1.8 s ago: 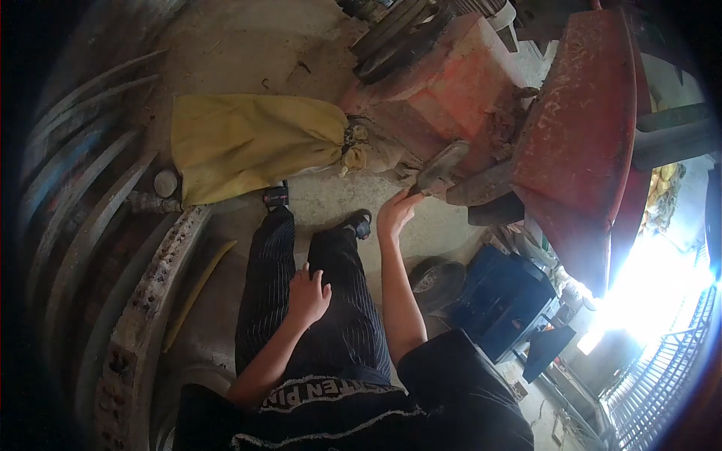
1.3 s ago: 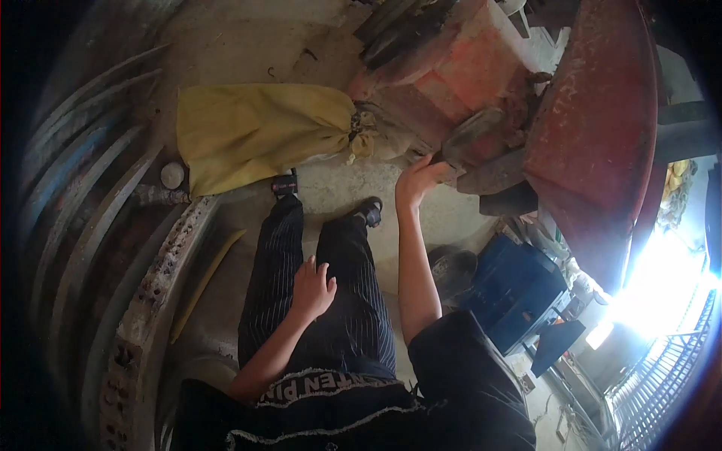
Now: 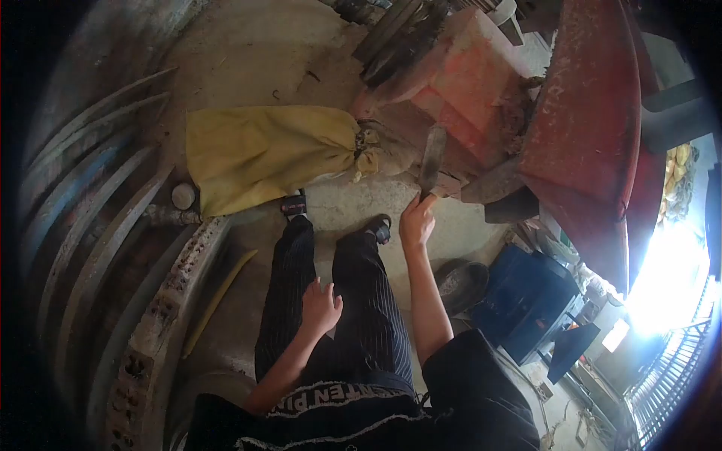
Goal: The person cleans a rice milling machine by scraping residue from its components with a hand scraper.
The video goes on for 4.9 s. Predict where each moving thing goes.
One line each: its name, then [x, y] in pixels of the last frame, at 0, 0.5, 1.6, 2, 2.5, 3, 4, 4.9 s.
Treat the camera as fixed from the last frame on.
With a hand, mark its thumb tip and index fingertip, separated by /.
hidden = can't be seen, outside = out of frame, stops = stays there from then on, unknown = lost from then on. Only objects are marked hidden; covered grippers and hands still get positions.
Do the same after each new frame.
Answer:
hand brush with dark handle: [432, 162] [436, 122] [417, 163] [429, 158] [416, 130] [395, 134] [409, 123] [425, 151]
right hand: [417, 190]/[427, 193] [420, 171]/[432, 172] [421, 194]/[429, 194] [444, 186]/[454, 182] [436, 151]/[452, 143] [417, 145]/[437, 142] [414, 133]/[433, 123] [438, 165]/[450, 166]

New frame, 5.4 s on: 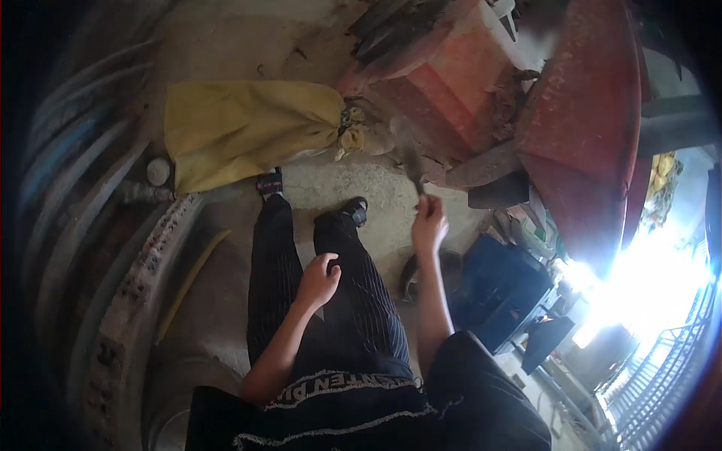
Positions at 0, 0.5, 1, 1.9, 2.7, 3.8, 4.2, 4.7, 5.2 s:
hand brush with dark handle: [413, 167] [392, 155] [416, 122] [431, 121] [419, 124] [425, 70] [473, 20] [460, 35] [494, 46]
left hand: [339, 266]/[333, 254] [393, 183]/[378, 178] [391, 124]/[388, 109] [405, 120]/[403, 106] [397, 117]/[395, 103] [398, 92]/[382, 83] [461, 52]/[452, 27] [450, 53]/[442, 28] [482, 76]/[476, 41]
right hand: [421, 197]/[424, 199] [378, 196]/[382, 184] [363, 267]/[367, 265] [393, 263]/[389, 263] [402, 266]/[397, 269] [374, 253]/[375, 252] [385, 223]/[387, 217] [395, 225]/[394, 222] [397, 226]/[397, 226]

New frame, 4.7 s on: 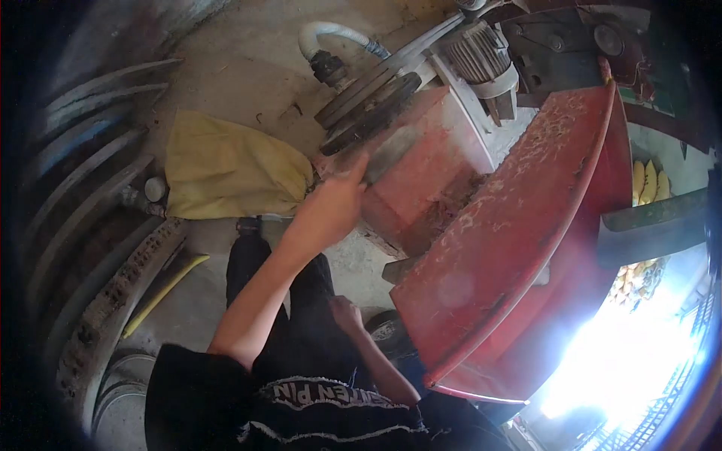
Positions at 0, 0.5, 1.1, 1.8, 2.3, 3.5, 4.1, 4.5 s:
hand brush with dark handle: [385, 157] [426, 164] [458, 136] [443, 175] [414, 175] [437, 171] [406, 187] [367, 192]
left hand: [367, 179]/[369, 148] [405, 198]/[409, 158] [434, 171]/[441, 138] [417, 204]/[428, 170] [386, 208]/[400, 167] [407, 194]/[424, 151] [376, 220]/[388, 176] [336, 230]/[341, 196]
right hand: [332, 300]/[335, 296] [335, 301]/[338, 300] [340, 303]/[340, 304] [342, 303]/[342, 305] [333, 313]/[334, 312] [317, 316]/[323, 311] [315, 317]/[322, 315] [312, 315]/[316, 315]

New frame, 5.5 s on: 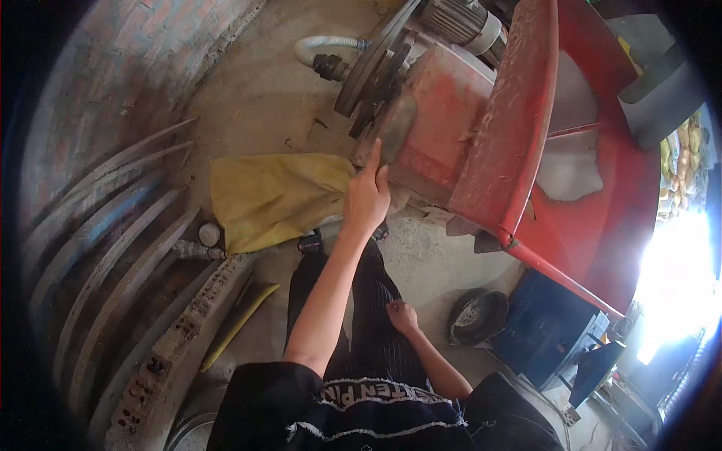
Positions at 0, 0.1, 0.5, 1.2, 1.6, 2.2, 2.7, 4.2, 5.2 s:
hand brush with dark handle: [394, 133] [392, 144] [388, 151] [397, 145] [382, 144] [389, 140] [401, 134] [391, 186] [391, 192]
left hand: [386, 173]/[378, 141] [384, 183]/[375, 152] [381, 193]/[370, 164] [384, 181]/[375, 151] [371, 185]/[361, 153] [379, 187]/[366, 154] [400, 182]/[383, 150] [391, 216]/[369, 194] [397, 206]/[395, 201]
right hand: [387, 307]/[389, 308] [388, 306]/[391, 307] [389, 302]/[392, 304] [392, 295]/[395, 297] [389, 295]/[391, 294] [391, 292]/[393, 293] [392, 289]/[396, 291] [401, 289]/[403, 295] [410, 284]/[413, 281]

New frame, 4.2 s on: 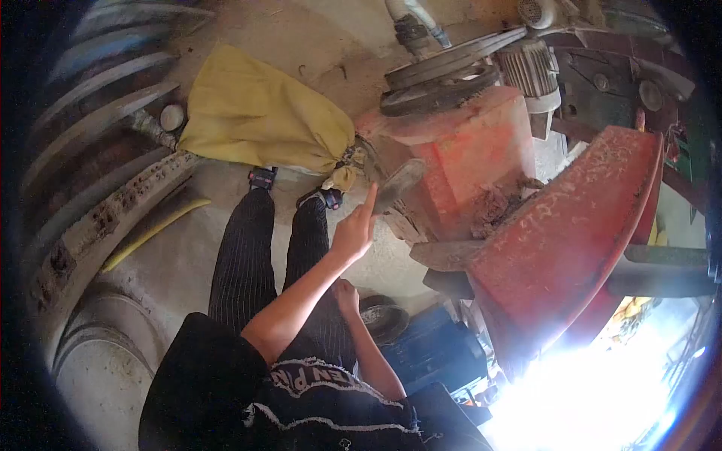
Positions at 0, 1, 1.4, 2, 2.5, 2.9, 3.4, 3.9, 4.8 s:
hand brush with dark handle: [396, 187] [384, 186] [366, 161] [360, 137] [370, 130] [369, 132] [368, 137] [365, 129] [393, 142]
left hand: [377, 215]/[371, 181] [382, 203]/[380, 195] [368, 181]/[355, 164] [346, 150]/[347, 148] [354, 137]/[355, 139] [360, 143]/[355, 144] [355, 147]/[353, 154] [357, 148]/[354, 149] [370, 157]/[372, 147]
right hand: [337, 279]/[334, 284] [346, 277]/[349, 274] [349, 272]/[345, 276] [347, 268]/[342, 270] [338, 272]/[337, 273] [334, 273]/[333, 274] stops

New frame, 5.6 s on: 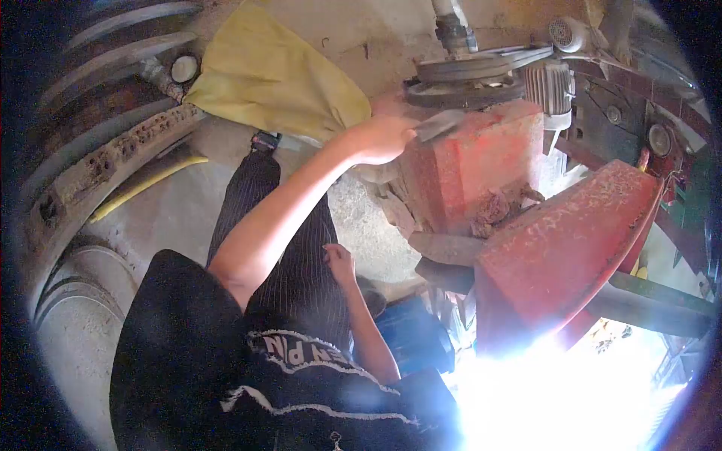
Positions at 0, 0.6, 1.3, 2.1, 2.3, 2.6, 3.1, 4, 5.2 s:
hand brush with dark handle: [434, 127] [432, 129] [411, 123] [356, 142] [273, 141] [222, 150] [245, 180] [326, 314] [400, 185]
left hand: [407, 134]/[411, 129] [407, 135]/[409, 124] [398, 135]/[400, 123] [329, 160]/[336, 148] [257, 163]/[258, 150] [205, 176]/[205, 156] [232, 201]/[227, 178] [324, 317]/[327, 325] [338, 280]/[337, 276]

